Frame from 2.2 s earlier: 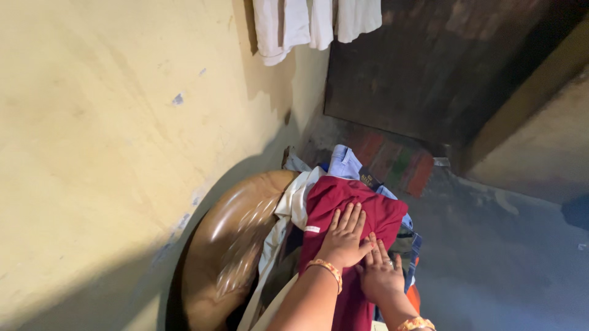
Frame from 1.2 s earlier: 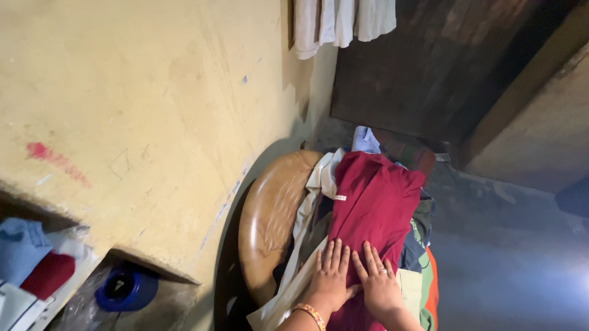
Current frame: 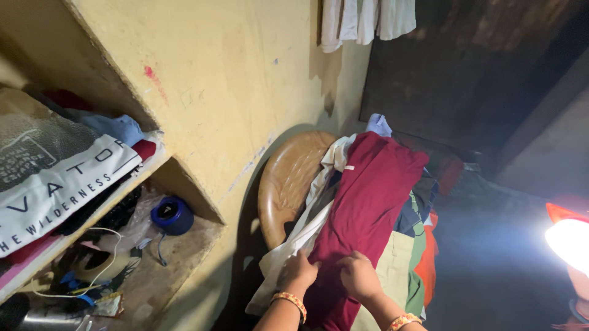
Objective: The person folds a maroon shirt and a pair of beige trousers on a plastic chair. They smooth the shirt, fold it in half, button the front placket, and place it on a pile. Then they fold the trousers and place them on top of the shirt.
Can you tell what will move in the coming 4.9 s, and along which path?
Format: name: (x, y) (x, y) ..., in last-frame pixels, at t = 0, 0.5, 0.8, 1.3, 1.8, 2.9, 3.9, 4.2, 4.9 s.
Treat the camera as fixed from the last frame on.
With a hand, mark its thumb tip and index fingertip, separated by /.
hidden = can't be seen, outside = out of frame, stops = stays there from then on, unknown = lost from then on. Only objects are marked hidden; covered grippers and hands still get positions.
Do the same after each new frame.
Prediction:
maroon shirt: (370, 210) (369, 213) (366, 212) (367, 211) (368, 215) (366, 215) (370, 199) (372, 195) (375, 192)
left hand: (320, 263)/(303, 254) (321, 259)/(307, 250) (332, 271)/(329, 261) (328, 261)/(325, 257) (328, 265)/(315, 257) (322, 262)/(307, 251) (325, 224)/(344, 215) (328, 222)/(349, 214) (331, 208)/(342, 199)
right hand: (346, 270)/(338, 263) (361, 275)/(380, 276) (364, 274)/(386, 272) (343, 268)/(343, 273) (341, 274)/(342, 278) (350, 266)/(363, 267) (377, 259)/(367, 240) (369, 251)/(366, 240) (390, 215)/(378, 215)

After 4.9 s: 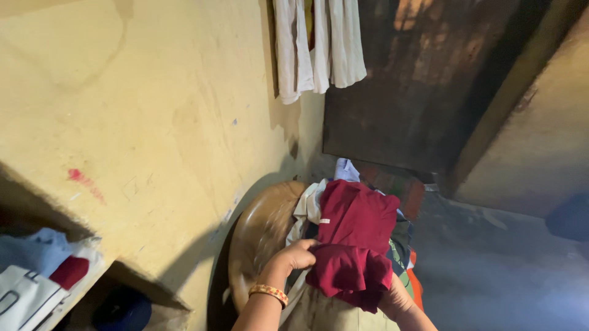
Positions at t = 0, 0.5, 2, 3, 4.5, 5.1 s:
maroon shirt: (355, 241) (363, 229) (358, 225) stops
left hand: (313, 264)/(323, 251) (339, 237)/(345, 232) (323, 218)/(318, 231) (318, 244)/(313, 251) (329, 220)/(326, 225) (323, 207)/(322, 204)
right hand: (375, 267)/(362, 266) (388, 240)/(374, 238) (383, 244)/(393, 249) (391, 274)/(395, 280) (357, 248)/(361, 219) (359, 251)/(364, 224)

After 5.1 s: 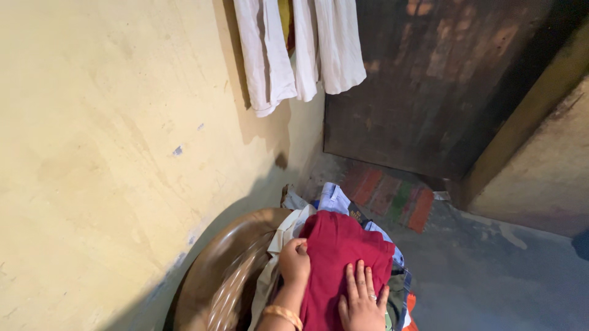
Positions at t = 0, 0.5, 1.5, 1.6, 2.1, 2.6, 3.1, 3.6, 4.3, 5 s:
maroon shirt: (344, 267) (340, 261) (344, 256) (344, 255) (343, 254) (342, 264) (347, 267) (347, 261) (351, 261) (370, 273)
left hand: (303, 242)/(302, 237) (334, 262)/(330, 239) (341, 254)/(339, 235) (342, 246)/(338, 227) (333, 229)/(315, 213) (315, 273)/(292, 271) (309, 291)/(302, 293) (310, 280)/(296, 291) (327, 291)/(315, 273) (325, 222)/(322, 204)
right hand: (343, 299)/(352, 265) (336, 268)/(341, 247) (339, 258)/(346, 238) (340, 253)/(347, 235) (358, 246)/(368, 235) (373, 290)/(400, 290) (322, 312)/(323, 282) (336, 303)/(331, 273) (360, 288)/(352, 264) (445, 250)/(437, 238)

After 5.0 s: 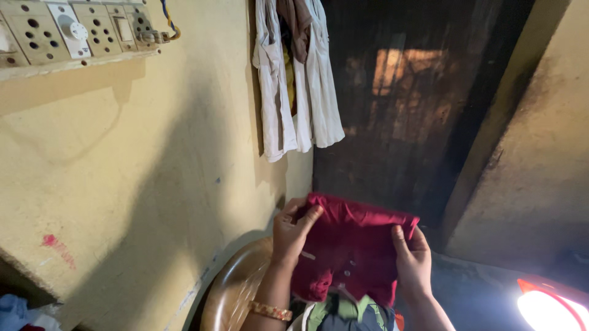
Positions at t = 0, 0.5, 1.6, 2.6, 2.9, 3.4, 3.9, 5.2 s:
maroon shirt: (352, 248) (342, 288) (337, 304) (340, 299) (337, 296) (333, 296) (336, 294) (338, 315)
left hand: (320, 212)/(317, 203) (326, 264)/(305, 233) (319, 324)/(317, 311) (337, 296)/(332, 284) (327, 293)/(327, 288) (320, 296)/(325, 291) (327, 292)/(327, 291) (331, 289)/(330, 291)
right hand: (398, 229)/(393, 224) (381, 258)/(374, 258) outside outside/(337, 317) (340, 304)/(341, 293) (332, 293)/(335, 292) (336, 296)/(337, 297) (338, 292)/(338, 294)

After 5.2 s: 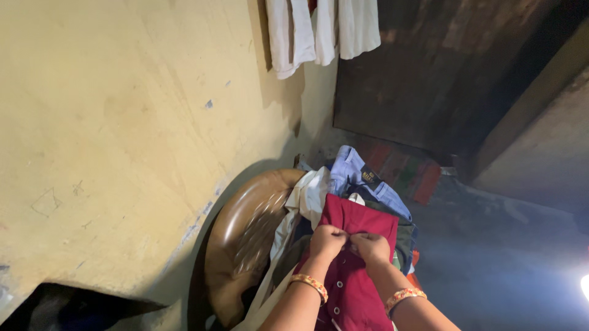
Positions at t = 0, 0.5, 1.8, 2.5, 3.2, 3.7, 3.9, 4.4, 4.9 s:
left hand: (346, 235)/(345, 236) (349, 233)/(345, 234) (349, 234)/(344, 240) (344, 235)/(340, 237) (345, 240)/(341, 241) (345, 256)/(338, 248) (337, 251)/(334, 250) (334, 255)/(331, 252) (338, 260)/(338, 260)
right hand: (353, 237)/(353, 238) (354, 237)/(356, 238) (355, 241)/(358, 234) (354, 240)/(353, 232) (352, 236)/(352, 240) (355, 239)/(362, 235) (350, 259)/(352, 253) (345, 260)/(347, 255) (348, 264)/(348, 258)

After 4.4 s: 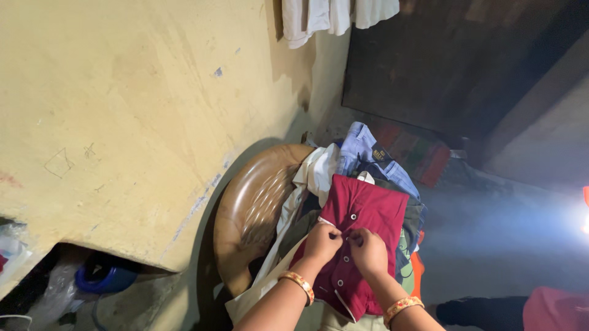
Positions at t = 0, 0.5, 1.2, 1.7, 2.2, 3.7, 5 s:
left hand: (341, 235)/(338, 231) (344, 240)/(344, 239) (343, 237)/(345, 236) (346, 241)/(345, 239) (348, 245)/(346, 242) (347, 242)/(344, 242) (350, 236)/(351, 236)
right hand: (351, 240)/(354, 235) (354, 244)/(355, 237) (351, 238)/(351, 239) (355, 237)/(353, 239) (358, 241)/(355, 241) (353, 244)/(365, 234) (360, 242)/(371, 232)

